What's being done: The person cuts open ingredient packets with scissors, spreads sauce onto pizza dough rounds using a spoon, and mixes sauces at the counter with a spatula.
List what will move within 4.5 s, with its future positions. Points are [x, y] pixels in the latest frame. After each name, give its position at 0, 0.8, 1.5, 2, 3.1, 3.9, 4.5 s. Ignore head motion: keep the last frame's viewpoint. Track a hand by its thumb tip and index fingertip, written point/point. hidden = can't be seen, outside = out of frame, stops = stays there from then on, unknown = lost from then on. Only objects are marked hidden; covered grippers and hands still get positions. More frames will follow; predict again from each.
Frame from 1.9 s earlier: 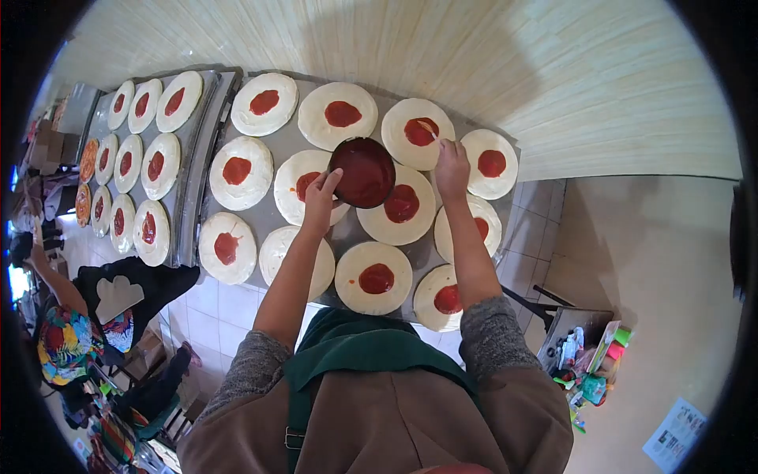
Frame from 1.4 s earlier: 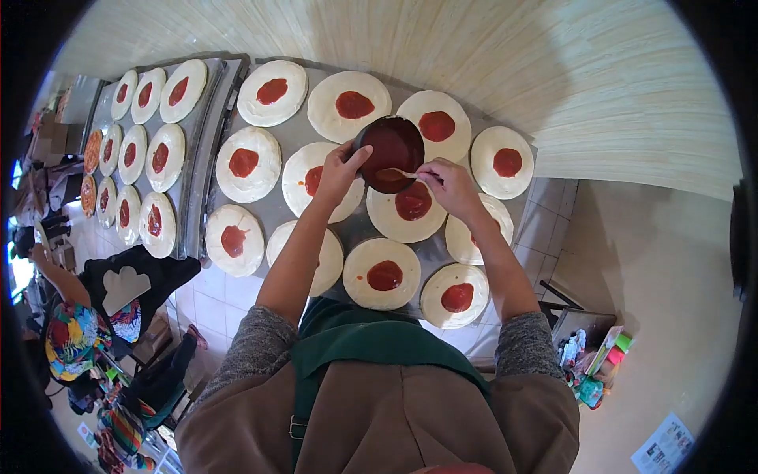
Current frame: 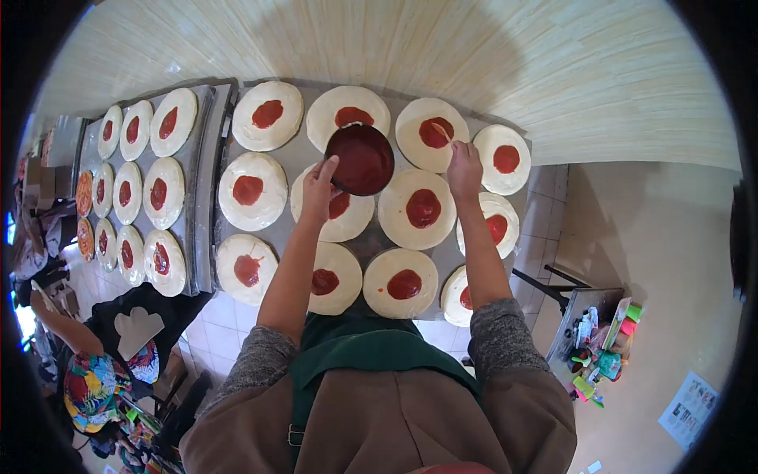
dark bowl of red sauce: [359, 160] [340, 158] [288, 168] [286, 183] [250, 210] [261, 233] [236, 272]
small wooden spoon: [445, 135] [345, 180] [311, 161] [304, 195] [312, 212] [274, 244] [282, 291]
left hand: [333, 158]/[339, 158] [319, 152]/[325, 151] [266, 168]/[274, 165] [266, 181]/[268, 169] [226, 214]/[234, 206] [238, 233]/[244, 216] [219, 271]/[226, 263]
right hand: [456, 145]/[457, 142] [367, 186]/[361, 186] [337, 160]/[338, 155] [319, 196]/[321, 192] [325, 219]/[326, 215] [294, 250]/[294, 244] [302, 303]/[301, 299]

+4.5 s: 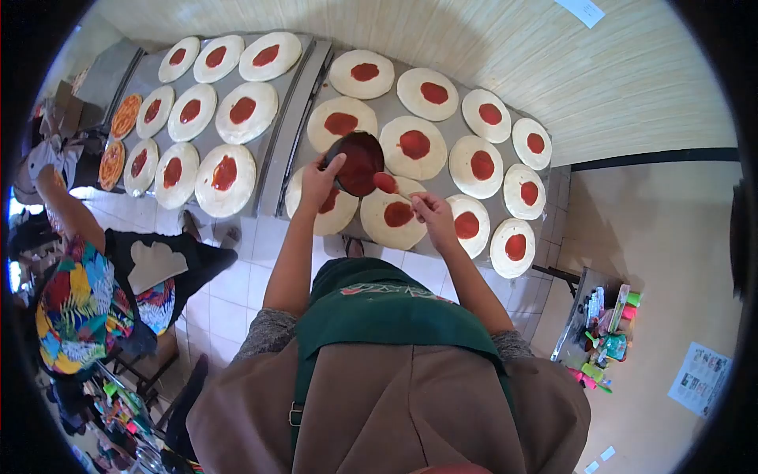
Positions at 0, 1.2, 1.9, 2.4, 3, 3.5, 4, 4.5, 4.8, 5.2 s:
dark bowl of red sauce: [355, 164] [328, 216] [250, 187] [286, 182] [266, 181] [274, 177] [270, 170] [268, 156] [262, 149] [279, 138]
small wooden spoon: [394, 190] [339, 234] [319, 190] [290, 190] [305, 190] [286, 174] [283, 165] [275, 179] [324, 123] [349, 115]
left hand: [342, 156]/[340, 158] [310, 210]/[313, 203] [233, 186]/[235, 184] [263, 178]/[268, 173] [248, 180]/[253, 181] [251, 174]/[257, 170] [253, 167]/[251, 157] [249, 152]/[253, 154] [244, 147]/[250, 155] [259, 133]/[265, 140]
right hand: [415, 199]/[410, 199] [359, 236]/[357, 231] [333, 198]/[334, 193] [308, 188]/[308, 184] [324, 197]/[326, 194] [306, 177]/[304, 175] [300, 170]/[300, 166] [297, 180]/[293, 183] [337, 133]/[339, 131] [364, 123]/[360, 126]

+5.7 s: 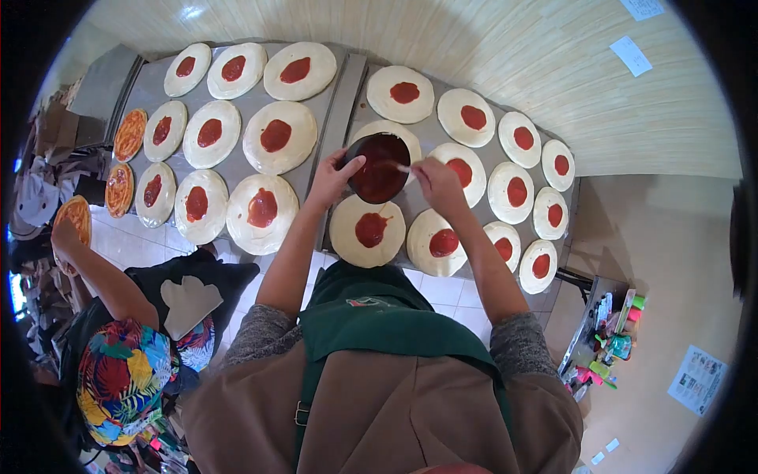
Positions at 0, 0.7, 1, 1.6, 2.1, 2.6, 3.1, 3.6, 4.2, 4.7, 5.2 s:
dark bowl of red sauce: [378, 167] [383, 154] [378, 151] [347, 142] [342, 185] [346, 187] [462, 257] [547, 354] [581, 371] [604, 373] [594, 365]
small wooden spoon: [398, 167] [393, 162] [383, 173] [392, 107] [407, 75] [409, 119] [476, 269] [546, 360] [577, 377] [602, 377] [593, 369]
left hand: [363, 159]/[358, 152] [364, 146]/[359, 135] [363, 144]/[358, 136] [318, 140]/[325, 143] [319, 184]/[324, 186] [323, 184]/[331, 184] [442, 242]/[448, 237] [550, 342]/[547, 338] [589, 362]/[580, 359] [608, 368]/[602, 367] [599, 361]/[592, 358]
right hand: [416, 172]/[413, 168] [414, 161]/[413, 157] [400, 176]/[398, 175] [415, 119]/[409, 121] [420, 84]/[420, 83] [433, 126]/[429, 130] [531, 302]/[548, 285] outside [573, 473]/outside [593, 428]/[591, 430] [601, 408]/[603, 408]

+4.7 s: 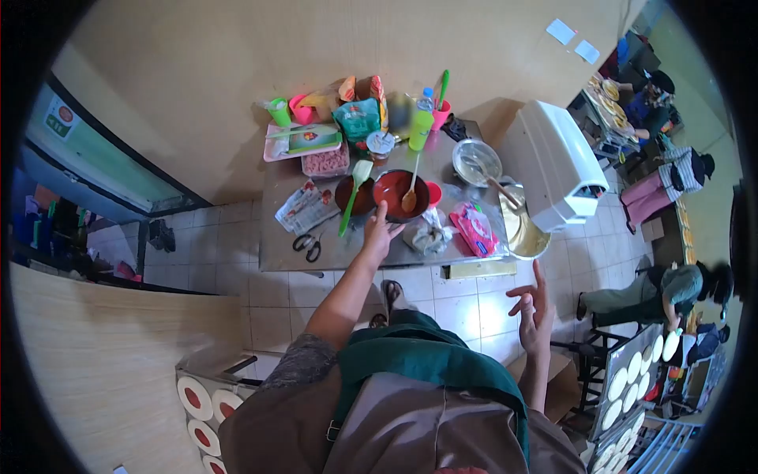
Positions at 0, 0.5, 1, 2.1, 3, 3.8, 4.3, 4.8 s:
dark bowl of red sauce: [400, 196] [407, 168] [400, 172] [400, 172] [400, 172] hidden hidden hidden
small wooden spoon: [412, 190] [416, 164] [402, 165] [402, 165] [402, 165] hidden hidden hidden
empty sauce packet: [297, 204] [297, 204] [297, 204] [287, 202] [304, 210] [167, 176] [113, 204] [87, 211]
left hand: [382, 201]/[390, 201] [395, 169]/[395, 177] [361, 187]/[366, 197] [269, 203]/[271, 199] [290, 212]/[293, 210] [157, 186]/[157, 185] [108, 211]/[109, 213] [83, 216]/[84, 218]
right hand: [524, 294]/[537, 263] [481, 193]/[486, 170] [419, 188]/[420, 168] [308, 246]/[318, 237] [310, 251]/[323, 246] [165, 180]/[169, 184] [116, 197]/[119, 199] [88, 207]/[88, 209]

